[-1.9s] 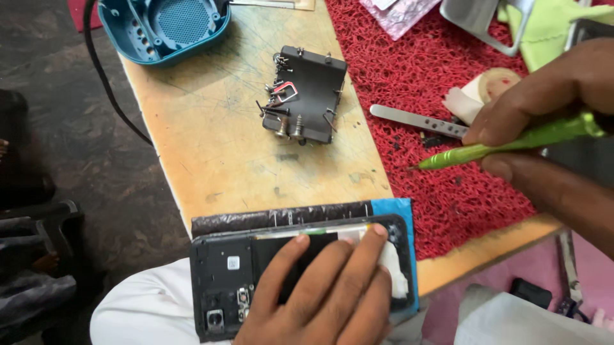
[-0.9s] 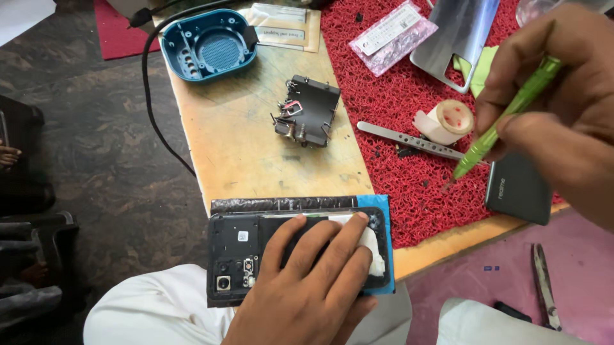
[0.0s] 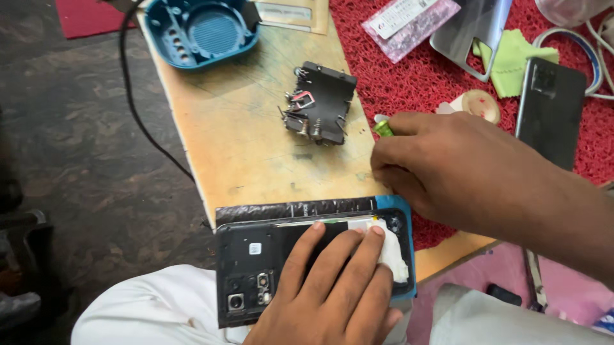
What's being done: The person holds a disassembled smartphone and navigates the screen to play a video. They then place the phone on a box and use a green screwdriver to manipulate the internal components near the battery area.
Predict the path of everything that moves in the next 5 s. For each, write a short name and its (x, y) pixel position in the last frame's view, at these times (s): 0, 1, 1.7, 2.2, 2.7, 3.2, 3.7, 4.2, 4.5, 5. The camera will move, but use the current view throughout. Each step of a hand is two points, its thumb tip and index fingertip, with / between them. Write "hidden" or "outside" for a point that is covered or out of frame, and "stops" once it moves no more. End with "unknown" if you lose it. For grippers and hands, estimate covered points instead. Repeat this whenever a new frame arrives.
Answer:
green precision screwdriver: (386, 131) (416, 189) (455, 207) (497, 199) (483, 195) (485, 196) (478, 196) (464, 213) stops
left hand: (396, 314)/(374, 273) (394, 301)/(370, 269) (395, 299)/(372, 268) (384, 287)/(383, 251) (387, 300)/(382, 252) (385, 298)/(382, 255) (385, 300)/(381, 254) (392, 297)/(385, 250) (394, 298)/(386, 250) (388, 293)/(386, 252)
right hand: (379, 182)/(388, 169) (411, 243)/(395, 224) (455, 226)/(430, 209) (487, 207)/(490, 192) (464, 209)/(459, 157) (465, 208)/(461, 163) (460, 207)/(464, 165) (445, 226)/(466, 219) (438, 236)/(474, 226) (454, 236)/(484, 220)

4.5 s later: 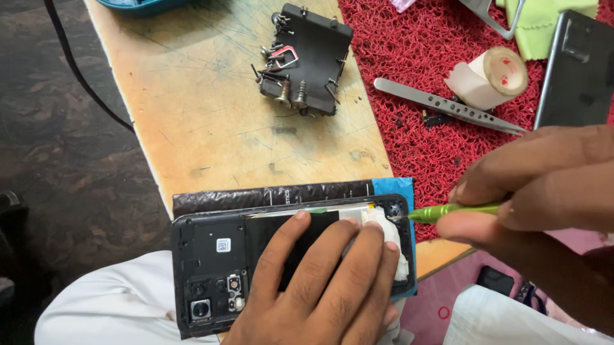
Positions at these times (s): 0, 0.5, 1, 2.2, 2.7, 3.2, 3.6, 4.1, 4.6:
green precision screwdriver: (480, 211) (479, 208) (520, 215) (422, 217) (416, 216) (430, 216) (459, 200) (424, 203) (450, 209)
left hand: (395, 303)/(386, 248) (387, 297)/(386, 249) (390, 308)/(382, 266) (380, 318)/(383, 261) (375, 326)/(378, 262) (371, 325)/(373, 264) (367, 334)/(368, 265) (368, 330)/(372, 263) (380, 333)/(380, 269)
right hand: (450, 232)/(496, 221) (468, 231)/(506, 212) (491, 237)/(492, 213) (484, 261)/(431, 204) (469, 268)/(445, 224) (516, 263)/(468, 219) (500, 245)/(503, 211) (494, 233)/(539, 221) (505, 241)/(521, 229)

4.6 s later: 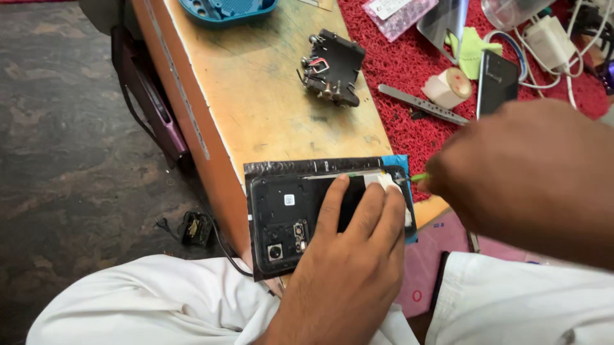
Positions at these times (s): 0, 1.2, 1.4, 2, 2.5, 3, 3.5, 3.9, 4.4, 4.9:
green precision screwdriver: (420, 177) hidden hidden (426, 176) (479, 155) (431, 198) (422, 181) (417, 173) (445, 181) (441, 182)
left hand: (394, 253)/(388, 213) (397, 253)/(392, 212) (401, 253)/(394, 213) (415, 261)/(400, 209) (404, 252)/(400, 197) (403, 229)/(380, 197) (403, 233)/(381, 198) (402, 229)/(381, 196) (399, 231)/(381, 196) (403, 235)/(383, 198)
right hand: (455, 190)/(461, 184) (467, 198)/(439, 176) (464, 203)/(447, 177) (435, 174)/(455, 174) (468, 165)/(451, 144) (452, 207)/(430, 185) (445, 199)/(434, 164) (442, 213)/(420, 173) (432, 195)/(430, 173) (441, 205)/(436, 170)

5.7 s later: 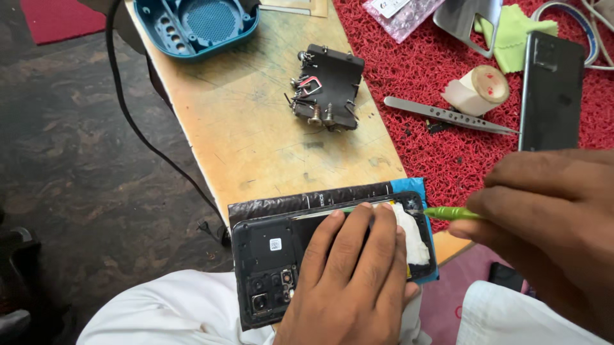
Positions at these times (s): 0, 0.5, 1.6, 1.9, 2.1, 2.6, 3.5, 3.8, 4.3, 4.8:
green precision screwdriver: (465, 213) (449, 219) (450, 218) (457, 208) (456, 212) (462, 215) (482, 221) (505, 221) (456, 241) (449, 239)
left hand: (412, 291)/(393, 233) (411, 305)/(393, 241) (409, 310)/(393, 240) (410, 309)/(394, 239) (409, 310)/(391, 238) (410, 306)/(393, 241) (411, 292)/(387, 243) (410, 282)/(383, 243) (409, 277)/(384, 241) (410, 281)/(389, 234)
right hand: (460, 231)/(467, 206) (454, 239)/(443, 209) (457, 233)/(448, 207) (451, 224)/(466, 214) (441, 229)/(465, 220) (461, 230)/(450, 207) (472, 236)/(460, 219) (485, 240)/(480, 212) (477, 263)/(469, 232) (469, 255)/(462, 235)

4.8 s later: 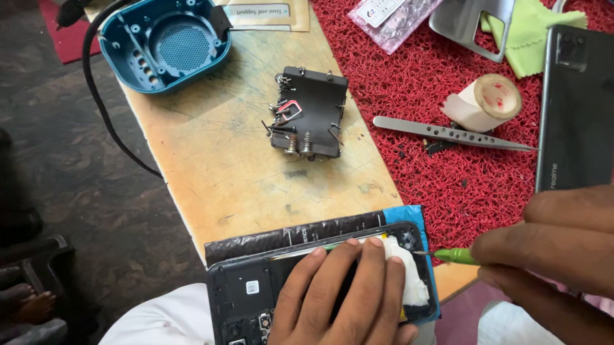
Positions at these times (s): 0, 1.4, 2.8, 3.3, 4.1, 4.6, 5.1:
green precision screwdriver: (464, 256) (511, 221) (383, 178) (376, 181) (536, 291) (498, 261) (483, 259)
left hand: (413, 314)/(391, 258) (384, 275)/(388, 269) unknown
right hand: (489, 275)/(478, 253) (525, 238)/(516, 202) (360, 173)/(352, 147) (352, 168)/(353, 145) (445, 283)/(442, 274) (461, 258)/(449, 247) (489, 262)/(449, 251)

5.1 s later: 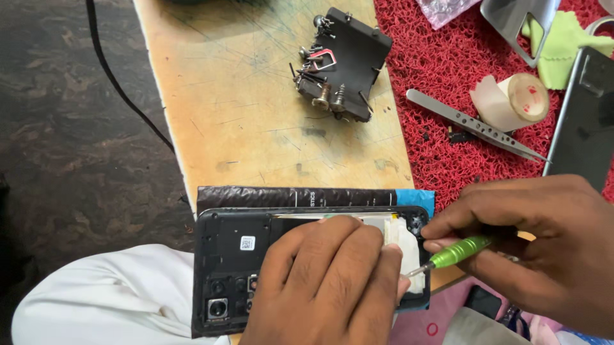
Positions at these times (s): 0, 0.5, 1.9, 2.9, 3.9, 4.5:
green precision screwdriver: (465, 249) (525, 238) (537, 251) (520, 253) (529, 240) (530, 243)
left hand: (400, 283)/(388, 252) (405, 282)/(391, 253) (401, 264)/(414, 231) (393, 273)/(401, 238) (394, 272)/(400, 233) (397, 275)/(400, 232)
right hand: (470, 253)/(436, 237) (531, 257)/(529, 220) (526, 271)/(515, 238) (517, 275)/(495, 243) (527, 258)/(522, 227) (528, 261)/(517, 234)

